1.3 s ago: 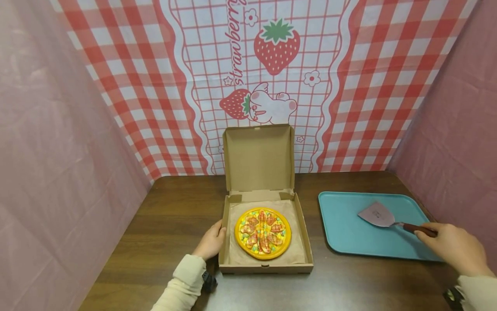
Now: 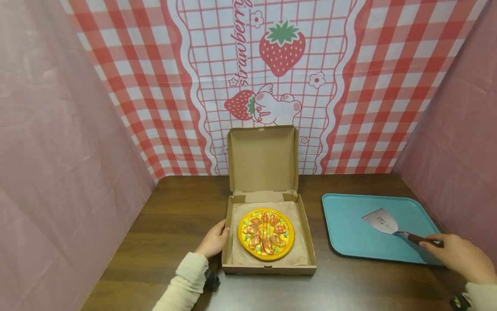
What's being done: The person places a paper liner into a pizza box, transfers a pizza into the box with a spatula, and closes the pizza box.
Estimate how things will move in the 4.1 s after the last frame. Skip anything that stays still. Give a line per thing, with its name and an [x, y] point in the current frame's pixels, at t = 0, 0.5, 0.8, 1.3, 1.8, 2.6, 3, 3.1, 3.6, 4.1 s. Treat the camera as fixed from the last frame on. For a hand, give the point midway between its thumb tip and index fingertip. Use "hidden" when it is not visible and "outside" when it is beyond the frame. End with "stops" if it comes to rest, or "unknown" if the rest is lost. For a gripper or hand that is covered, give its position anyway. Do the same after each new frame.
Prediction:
left hand: [235, 222] [233, 222] [232, 219] [229, 201] [228, 180] [235, 176] [236, 175] [237, 175] [236, 175] [232, 175]
right hand: [425, 241] [404, 219] [366, 205] [326, 183] [308, 175] [300, 173] [301, 170] [302, 169] [307, 169] [309, 169]

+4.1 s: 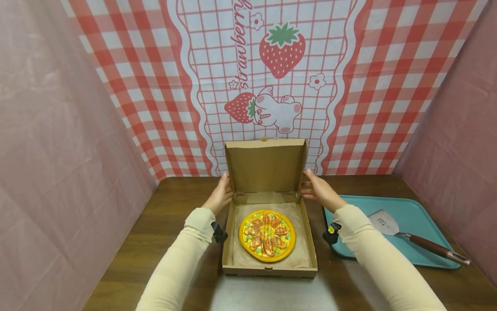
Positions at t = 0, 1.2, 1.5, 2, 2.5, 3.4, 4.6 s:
cardboard pizza box: [268, 206] [268, 216] [269, 220] [269, 224] [269, 225] [269, 228] hidden
left hand: [232, 176] [228, 184] [229, 190] [228, 195] [234, 202] [236, 222] unknown
right hand: [309, 170] [317, 177] [317, 184] [313, 196] [312, 201] [311, 223] unknown

